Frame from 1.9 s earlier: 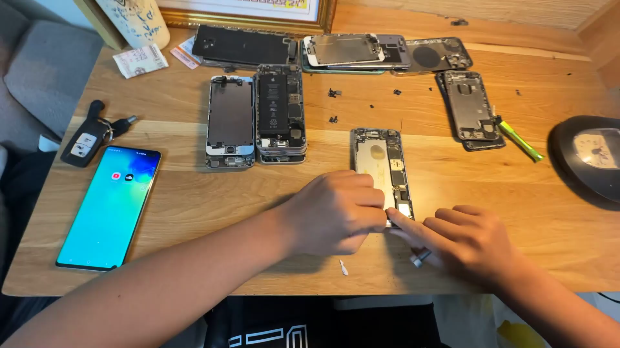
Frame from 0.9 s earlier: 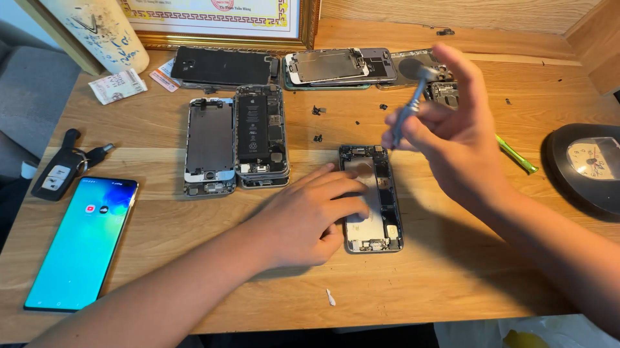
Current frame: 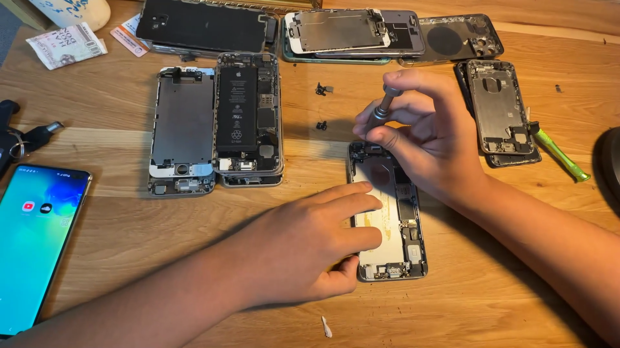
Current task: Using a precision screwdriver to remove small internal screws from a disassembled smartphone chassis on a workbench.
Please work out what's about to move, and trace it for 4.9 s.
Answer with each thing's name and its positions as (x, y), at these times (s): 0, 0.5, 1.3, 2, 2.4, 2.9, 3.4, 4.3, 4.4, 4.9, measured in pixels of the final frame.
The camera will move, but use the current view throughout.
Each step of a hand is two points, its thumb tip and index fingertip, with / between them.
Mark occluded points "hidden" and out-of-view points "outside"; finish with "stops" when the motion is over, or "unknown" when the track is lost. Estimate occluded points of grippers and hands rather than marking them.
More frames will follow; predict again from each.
smartphone with lit blue-green screen: (33, 246) (33, 246) (49, 230) (52, 205) stops
left hand: (345, 253)/(349, 251) (348, 258)/(354, 252) (90, 220)/(9, 190) (194, 186)/(160, 129) (377, 304)/(402, 263) (374, 297)/(394, 258) (353, 243)/(359, 238) (353, 244)/(363, 236) (352, 245)/(361, 235) (348, 248)/(359, 239)
right hand: (373, 134)/(393, 86) (371, 137)/(388, 95) (371, 149)/(390, 92) (372, 147)/(389, 90) (376, 142)/(398, 81) (368, 154)/(399, 102) (379, 139)/(408, 98) (376, 145)/(404, 96) (372, 144)/(402, 94) (373, 138)/(396, 77)

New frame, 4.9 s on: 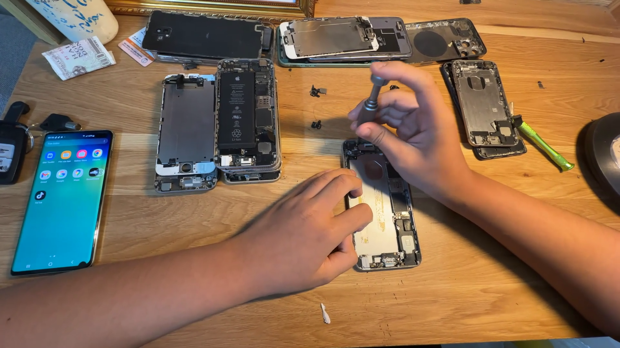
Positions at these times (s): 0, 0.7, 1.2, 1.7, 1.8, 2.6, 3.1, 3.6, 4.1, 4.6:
gray metal precision screwdriver: (369, 106) (368, 131) (360, 138) (408, 126) (412, 147) (427, 132) (436, 134) (418, 137) (418, 136) (414, 140)
open phone chassis with empty silver battery bay: (382, 204) (374, 229) (371, 228) (375, 230) (376, 232) (376, 219) (376, 227) stops
left hand: (340, 233)/(350, 224) (339, 270)/(347, 256) (335, 270)/(346, 255) (361, 230)/(354, 217) (371, 225)/(364, 199) (370, 261)/(374, 237) (371, 281)/(361, 260) (369, 312)/(354, 278) (365, 302)/(351, 274) (362, 302)/(350, 272)
right hand: (361, 131)/(378, 73) (363, 158)/(379, 103) (356, 163)/(371, 110) (395, 159)/(435, 81) (400, 177)/(442, 102) (416, 160)/(448, 93) (421, 160)/(463, 99) (408, 160)/(440, 110) (407, 160)/(437, 110) (405, 162)/(434, 115)

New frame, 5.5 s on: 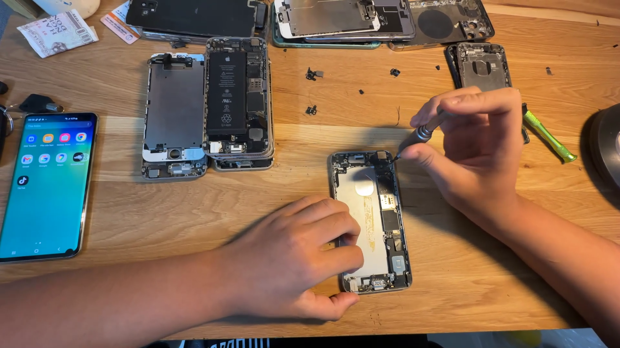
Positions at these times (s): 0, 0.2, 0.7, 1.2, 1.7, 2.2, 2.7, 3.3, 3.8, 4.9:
gray metal precision screwdriver: (423, 132) (418, 132) (418, 137) (418, 123) (420, 141) (440, 149) (421, 173) (425, 183) stops
left hand: (354, 296)/(344, 265) (355, 293)/(343, 265) (355, 295)/(344, 267) (354, 295)/(343, 268) (379, 218)/(369, 183) (366, 190)/(370, 181) (358, 208)/(360, 204) (369, 278)/(369, 166) (368, 277)/(371, 173) (369, 276)/(371, 172)
right hand: (413, 151)/(452, 111) (436, 134)/(444, 109) (406, 163)/(448, 113) (403, 148)/(437, 90) (407, 176)/(447, 99) (422, 184)/(469, 116) (414, 198)/(439, 151) (425, 197)/(456, 166) (426, 201)/(446, 168) (415, 210)/(452, 171)

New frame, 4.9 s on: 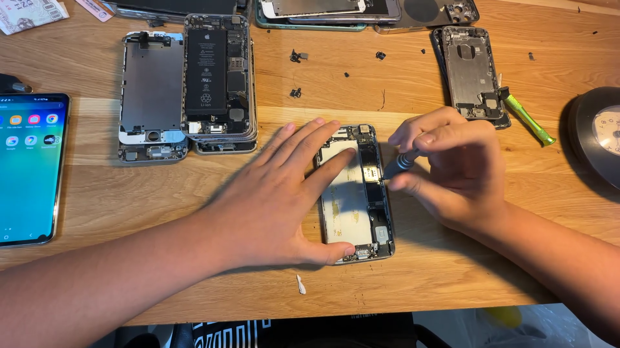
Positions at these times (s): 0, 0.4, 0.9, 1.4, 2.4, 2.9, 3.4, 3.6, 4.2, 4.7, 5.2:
gray metal precision screwdriver: (403, 161) (400, 163) (400, 161) (400, 162) (409, 137) (410, 156) (401, 166) (400, 168) (408, 176) (401, 168) (404, 173)
left hand: (352, 256)/(353, 153) (351, 256)/(354, 156) (351, 259)/(357, 156) (350, 261)/(357, 157) (360, 226)/(357, 185) (338, 186)/(337, 184) (333, 184)/(333, 175) (339, 200)/(344, 161) (354, 252)/(340, 136) stops
right hand: (396, 189)/(431, 148) (393, 182)/(422, 149) (418, 163)/(416, 140) (406, 176)/(421, 144) (394, 167)/(440, 99) (401, 186)/(436, 131) (396, 190)/(422, 144) (394, 194)/(419, 145) (400, 206)/(442, 159) (422, 171)/(419, 149) (400, 198)/(433, 157)

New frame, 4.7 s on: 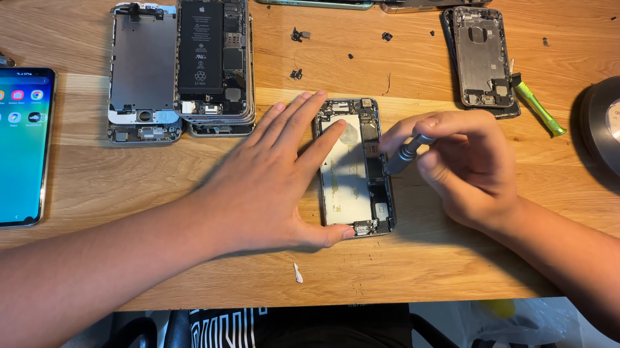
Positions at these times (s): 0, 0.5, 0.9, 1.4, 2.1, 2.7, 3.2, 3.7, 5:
gray metal precision screwdriver: (406, 154) (409, 159) (409, 160) (412, 133) (399, 144) (396, 158) (400, 172) (399, 169) (396, 150)
left hand: (353, 241)/(345, 120) (352, 240)/(344, 119) (351, 240)/(343, 120) (350, 242)/(342, 124) (358, 203)/(355, 192) (342, 175)/(332, 169) (359, 218)/(360, 139) (352, 250)/(351, 125) (350, 250)/(357, 135)
right hand: (428, 158)/(426, 133) (404, 186)/(441, 142) (407, 177)/(439, 145) (404, 159)/(435, 100) (384, 178)/(431, 110) (390, 182)/(417, 136) (388, 205)/(428, 158) (408, 176)/(427, 153) (390, 174)/(415, 122)

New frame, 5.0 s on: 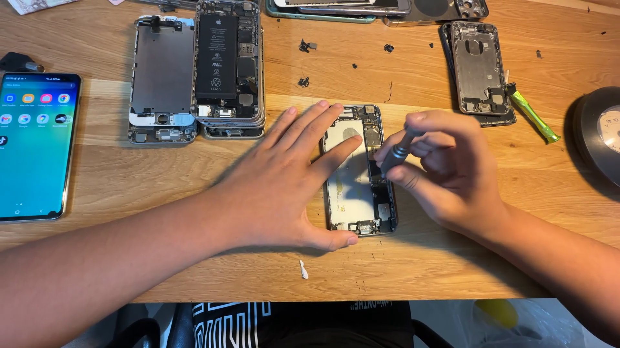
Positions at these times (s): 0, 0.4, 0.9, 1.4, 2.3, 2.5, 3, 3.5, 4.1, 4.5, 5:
gray metal precision screwdriver: (398, 152) (407, 135) (411, 128) (399, 163) (400, 183) (401, 176) (396, 173) (399, 179) (403, 149) (402, 136) (415, 134)
left hand: (354, 247)/(362, 138) (362, 222)/(358, 177) (356, 187)/(355, 183) (349, 187)/(355, 149) (353, 247)/(353, 132) (353, 245)/(353, 132) (353, 245)/(354, 133) (353, 245)/(352, 134) (352, 243)/(353, 132) (364, 223)/(353, 171) (353, 181)/(351, 175)
right hand: (392, 174)/(415, 125) (398, 166)/(433, 101) (400, 156)/(444, 95) (396, 184)/(418, 141) (416, 187)/(423, 173) (401, 197)/(431, 159) (414, 179)/(415, 157) (398, 198)/(423, 166) (398, 176)/(422, 118) (393, 166)/(426, 99) (403, 162)/(447, 99)

